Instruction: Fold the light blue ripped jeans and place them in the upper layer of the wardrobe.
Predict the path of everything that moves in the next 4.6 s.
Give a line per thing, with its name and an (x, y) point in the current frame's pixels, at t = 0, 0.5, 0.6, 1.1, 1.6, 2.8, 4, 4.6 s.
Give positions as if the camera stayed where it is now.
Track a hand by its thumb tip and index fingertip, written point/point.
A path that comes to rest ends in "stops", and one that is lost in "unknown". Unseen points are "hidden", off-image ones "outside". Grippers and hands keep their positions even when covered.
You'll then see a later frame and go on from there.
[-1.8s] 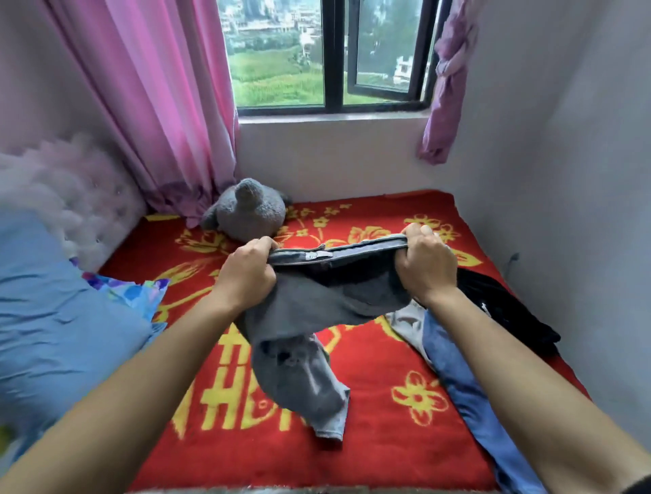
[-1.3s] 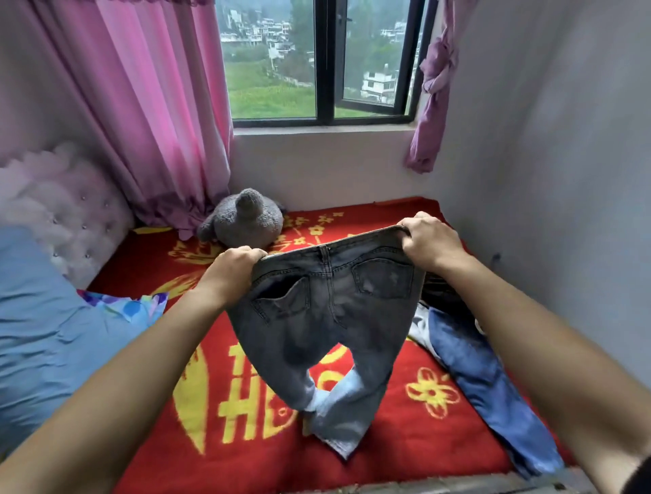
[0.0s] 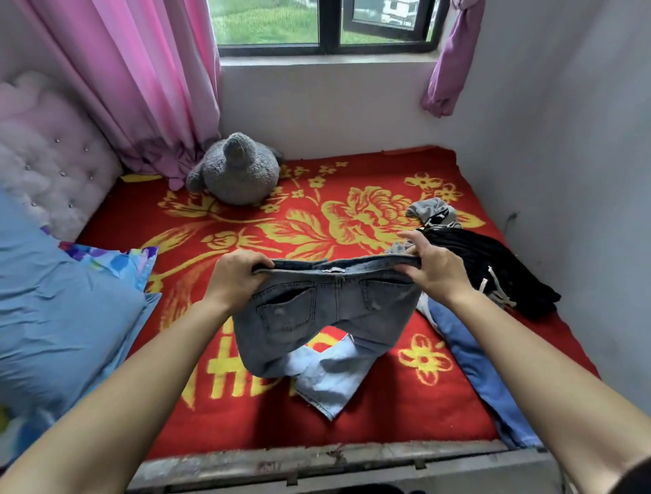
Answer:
light blue ripped jeans: (325, 321) (331, 333) (333, 325) (333, 205) (343, 14) (332, 337) (334, 363) (335, 367)
left hand: (264, 277)/(270, 268) (260, 282)/(263, 287) (266, 281)/(270, 286) (261, 132)/(269, 132) outside (277, 425)/(280, 424) (334, 418)/(330, 418) (404, 403)/(396, 408)
right hand: (396, 267)/(396, 241) (401, 275)/(408, 270) (407, 268)/(410, 270) (395, 123)/(388, 127) outside (392, 430)/(396, 421) (386, 397)/(384, 395) (404, 355)/(407, 353)

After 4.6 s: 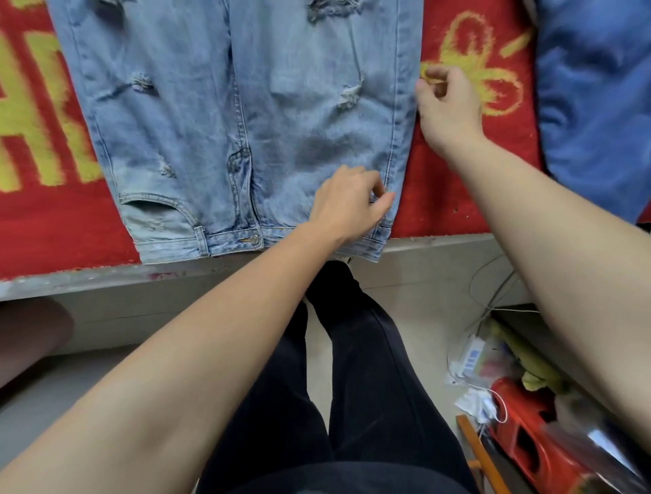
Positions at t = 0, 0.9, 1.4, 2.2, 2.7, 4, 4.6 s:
light blue ripped jeans: (249, 117) (188, 44) (148, 93) (172, 111) (189, 127) outside outside
left hand: (394, 194)/(376, 200) (263, 218)/(263, 206) (111, 221)/(111, 211) (140, 200)/(126, 213) (169, 245)/(146, 239) outside outside
right hand: (419, 81)/(424, 75) outside outside (240, 168)/(256, 198) (254, 196)/(284, 163) outside outside

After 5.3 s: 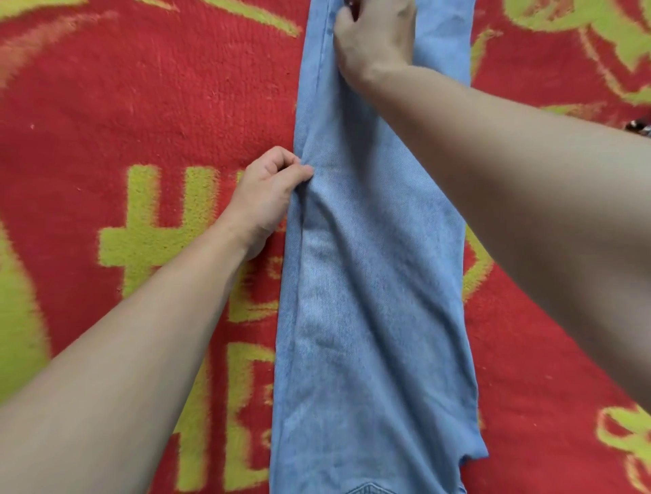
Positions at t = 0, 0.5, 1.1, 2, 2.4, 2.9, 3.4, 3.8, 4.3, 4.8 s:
light blue ripped jeans: (374, 255) (369, 265) (368, 351) (376, 422) (373, 419) outside outside outside outside (368, 446)
left hand: (309, 169)/(306, 173) (303, 166)/(302, 174) (308, 232)/(297, 256) outside outside outside outside outside outside/(281, 489) outside/(327, 459)
right hand: (358, 4)/(370, 20) (381, 93)/(374, 65) (409, 260)/(440, 209) outside/(442, 478) outside outside outside outside outside/(492, 473) outside/(414, 458)

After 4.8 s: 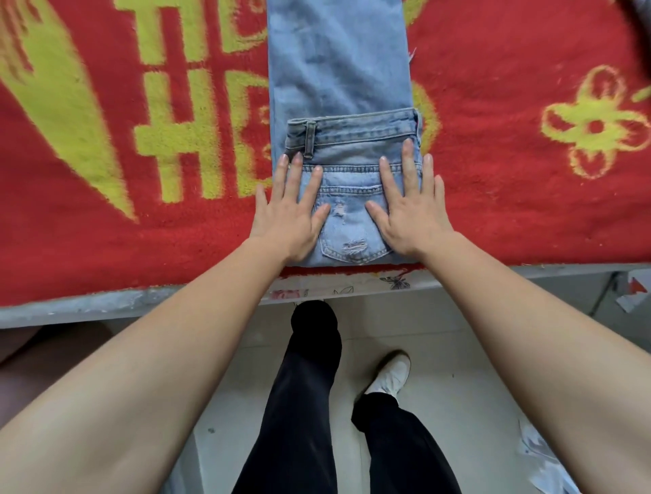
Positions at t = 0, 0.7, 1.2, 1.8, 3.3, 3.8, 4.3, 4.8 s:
light blue ripped jeans: (344, 138) (349, 147) (365, 202) (343, 123) (345, 83) (344, 125) (348, 136) (346, 141)
left hand: (326, 203)/(314, 166) (301, 258)/(321, 212) (332, 349)/(338, 310) (268, 104)/(254, 83) outside (309, 115)/(312, 114) (342, 139)/(313, 88) (321, 148)/(263, 144)
right hand: (368, 201)/(385, 158) (400, 256)/(376, 208) (441, 346)/(419, 301) (404, 69)/(437, 33) outside (391, 101)/(387, 86) (356, 136)/(382, 74) (375, 145)/(433, 119)

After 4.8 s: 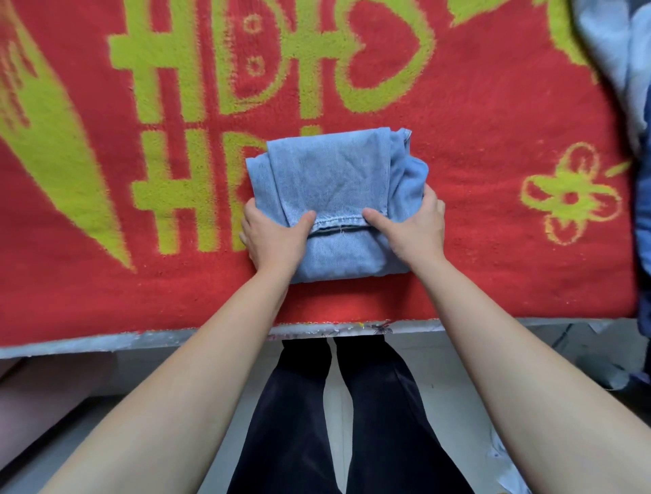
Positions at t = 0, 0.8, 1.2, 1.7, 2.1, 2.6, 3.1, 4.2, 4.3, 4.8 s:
light blue ripped jeans: (338, 204) (326, 218) hidden hidden hidden hidden hidden hidden hidden hidden
left hand: (313, 212)/(258, 201) (260, 248)/(226, 199) unknown
right hand: (365, 211)/(420, 184) (379, 249)/(396, 211) unknown

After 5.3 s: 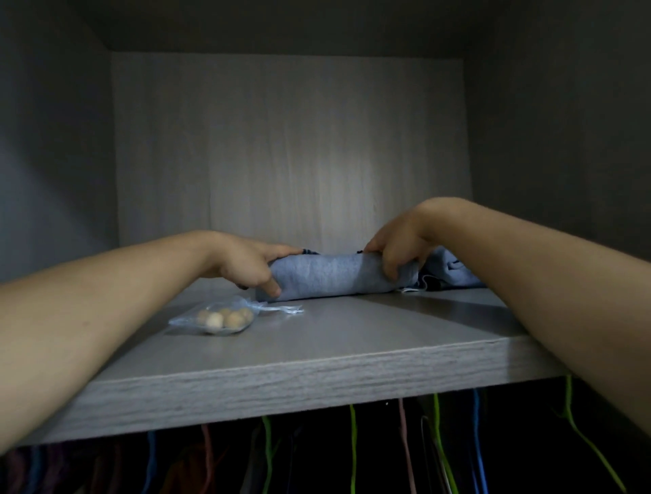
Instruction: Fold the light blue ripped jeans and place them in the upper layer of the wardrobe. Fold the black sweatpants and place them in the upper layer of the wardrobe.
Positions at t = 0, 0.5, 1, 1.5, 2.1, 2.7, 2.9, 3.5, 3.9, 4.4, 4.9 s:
left hand: (277, 299)/(306, 263) (286, 188)/(280, 132) (470, 109)/outside unknown
right hand: (398, 274)/(382, 272) (392, 195)/(398, 145) outside unknown

